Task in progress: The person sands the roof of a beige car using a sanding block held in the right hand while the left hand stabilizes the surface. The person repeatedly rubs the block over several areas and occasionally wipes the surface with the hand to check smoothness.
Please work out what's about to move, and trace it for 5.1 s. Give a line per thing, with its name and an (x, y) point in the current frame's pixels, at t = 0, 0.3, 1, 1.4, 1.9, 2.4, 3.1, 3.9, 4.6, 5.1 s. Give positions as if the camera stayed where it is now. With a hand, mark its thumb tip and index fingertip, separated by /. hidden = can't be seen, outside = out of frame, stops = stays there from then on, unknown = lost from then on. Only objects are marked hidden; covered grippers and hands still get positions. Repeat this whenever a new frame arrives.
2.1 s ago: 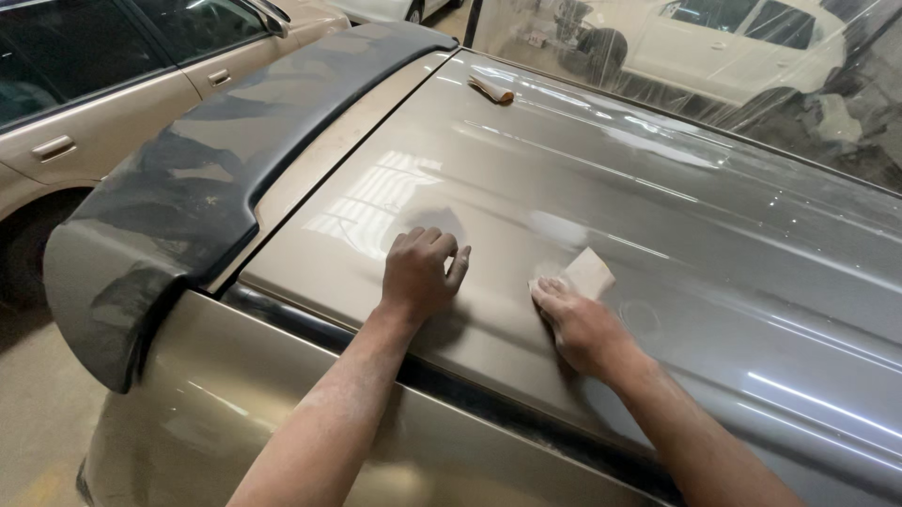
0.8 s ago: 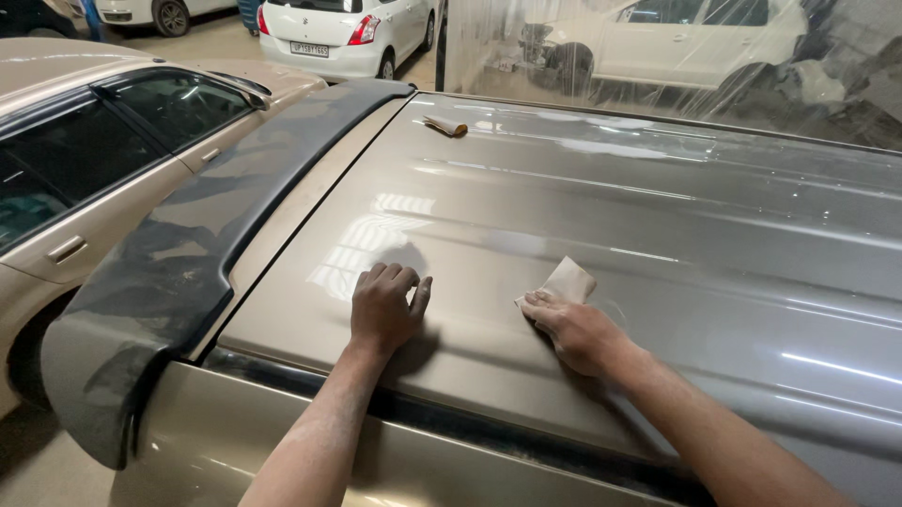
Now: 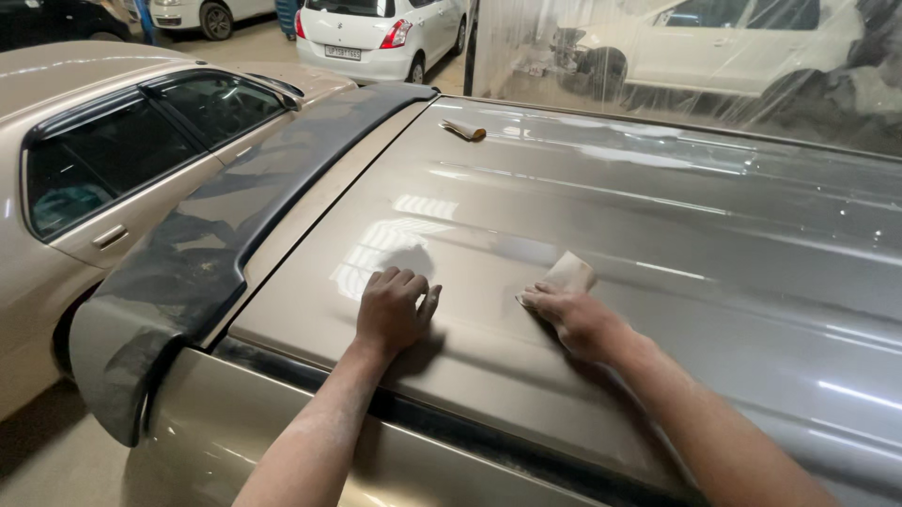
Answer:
folded pale sandpaper sheet: (567, 276) (545, 264) (545, 262) (540, 264) (539, 275) (560, 287) (541, 268) (565, 287) (570, 292) (583, 276)
right hand: (550, 310)/(516, 293) (530, 303)/(500, 289) (531, 297)/(504, 284) (528, 297)/(501, 284) (536, 312)/(508, 300) (554, 323)/(513, 312) (549, 311)/(507, 296) (565, 317)/(522, 310) (559, 317)/(528, 304) (573, 314)/(541, 306)

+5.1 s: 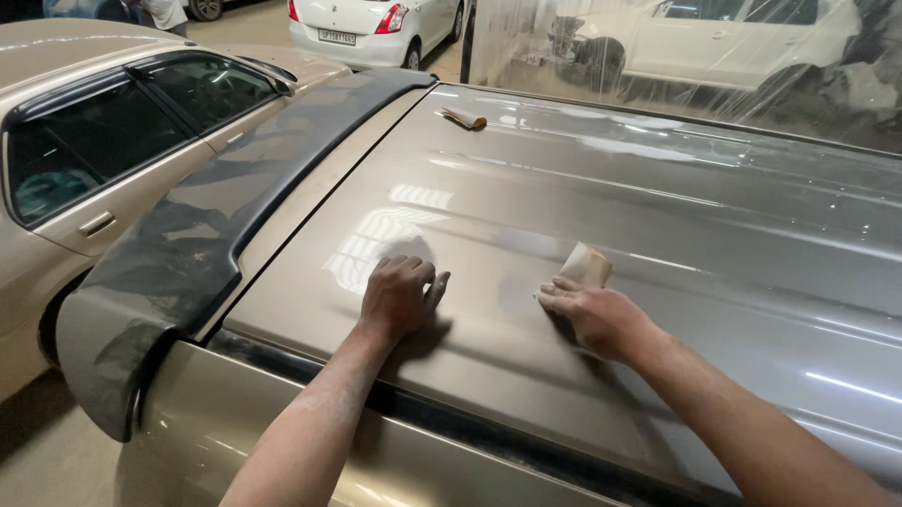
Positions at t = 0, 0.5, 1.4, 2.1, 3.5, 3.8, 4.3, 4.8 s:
folded pale sandpaper sheet: (584, 269) (582, 266) (547, 251) (543, 253) (559, 286) (542, 273) (555, 252) (555, 266)
right hand: (573, 308)/(540, 299) (574, 300)/(546, 282) (559, 297)/(513, 276) (537, 289)/(503, 277) (550, 319)/(519, 304) (542, 310)/(500, 303) (547, 291)/(506, 274) (538, 291)/(519, 278)

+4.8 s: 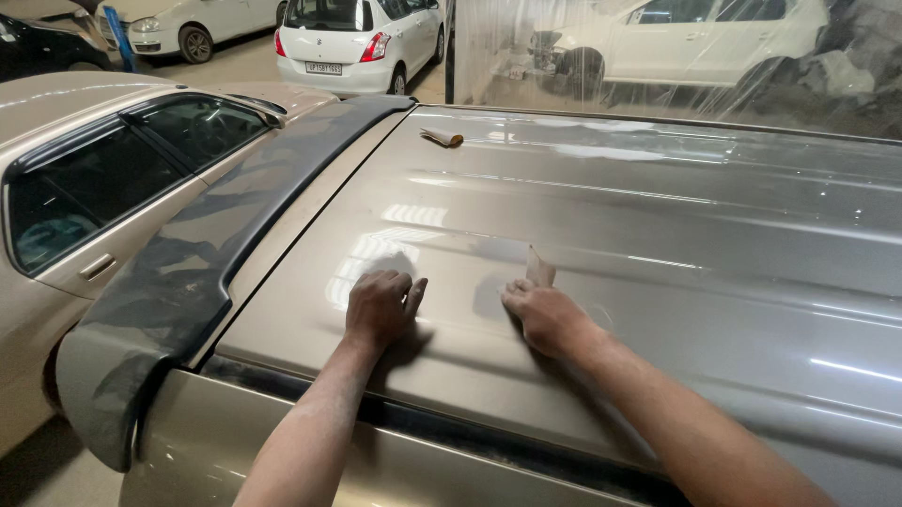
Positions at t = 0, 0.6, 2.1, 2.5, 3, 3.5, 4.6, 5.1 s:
folded pale sandpaper sheet: (538, 270) (608, 265) (459, 305) (460, 313) (468, 327) (481, 308) (492, 309) (465, 296)
left hand: (430, 274)/(408, 294) (413, 270)/(393, 284) (437, 310)/(485, 296) (436, 315)/(487, 299) (456, 323)/(500, 305) (454, 321)/(496, 293) (477, 312)/(492, 281) (455, 301)/(472, 276)
right hand: (524, 296)/(506, 285) (612, 265)/(617, 260) (553, 294)/(552, 282) (547, 297)/(547, 286) (539, 302)/(540, 290) (540, 305)/(539, 293) stops

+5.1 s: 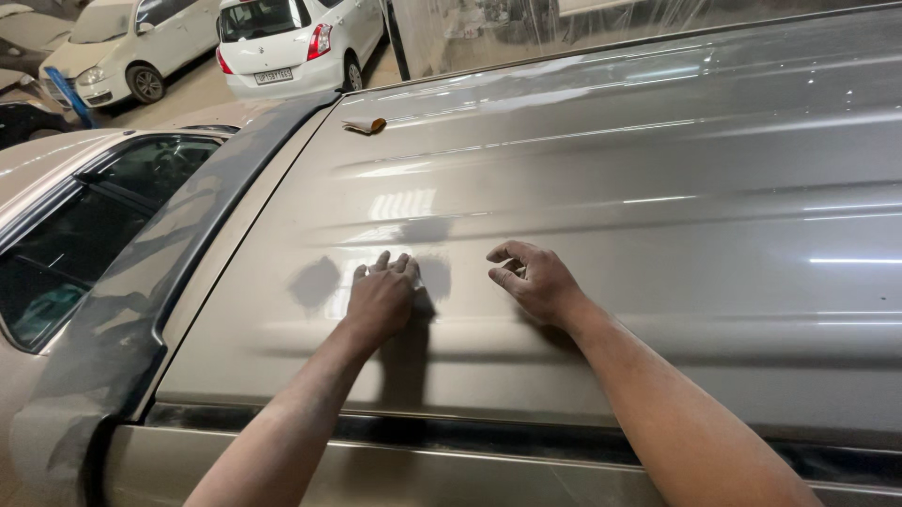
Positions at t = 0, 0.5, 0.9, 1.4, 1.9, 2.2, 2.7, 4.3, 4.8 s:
folded pale sandpaper sheet: (416, 282) (403, 312) (409, 312) (464, 307) (462, 298) (444, 306) (512, 281) hidden hidden
left hand: (405, 290)/(420, 260) (378, 324)/(398, 301) (411, 319)/(425, 295) (447, 303)/(444, 287) (453, 310)/(470, 293) (439, 302)/(445, 264) (508, 278)/(515, 251) unknown
right hand: (490, 271)/(492, 261) (493, 273)/(494, 262) (498, 271)/(500, 262) (504, 270)/(505, 261) (514, 256)/(513, 246) (525, 278)/(531, 240) (560, 216)/(574, 186) unknown

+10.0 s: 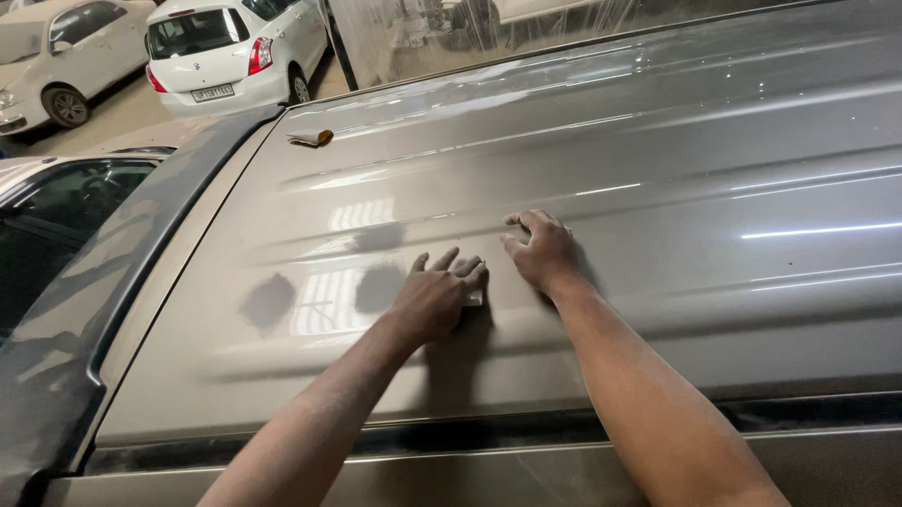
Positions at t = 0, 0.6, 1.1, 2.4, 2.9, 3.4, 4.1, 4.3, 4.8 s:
folded pale sandpaper sheet: (472, 294) (475, 288) (483, 322) (466, 326) (443, 301) (455, 307) (487, 332) (446, 310) (482, 333)
left hand: (447, 292)/(472, 263) (459, 288)/(475, 259) (470, 308)/(498, 283) (444, 325)/(477, 293) (433, 312)/(461, 283) (429, 298)/(460, 272) (463, 319)/(497, 289) (437, 318)/(467, 284) (450, 328)/(486, 291)

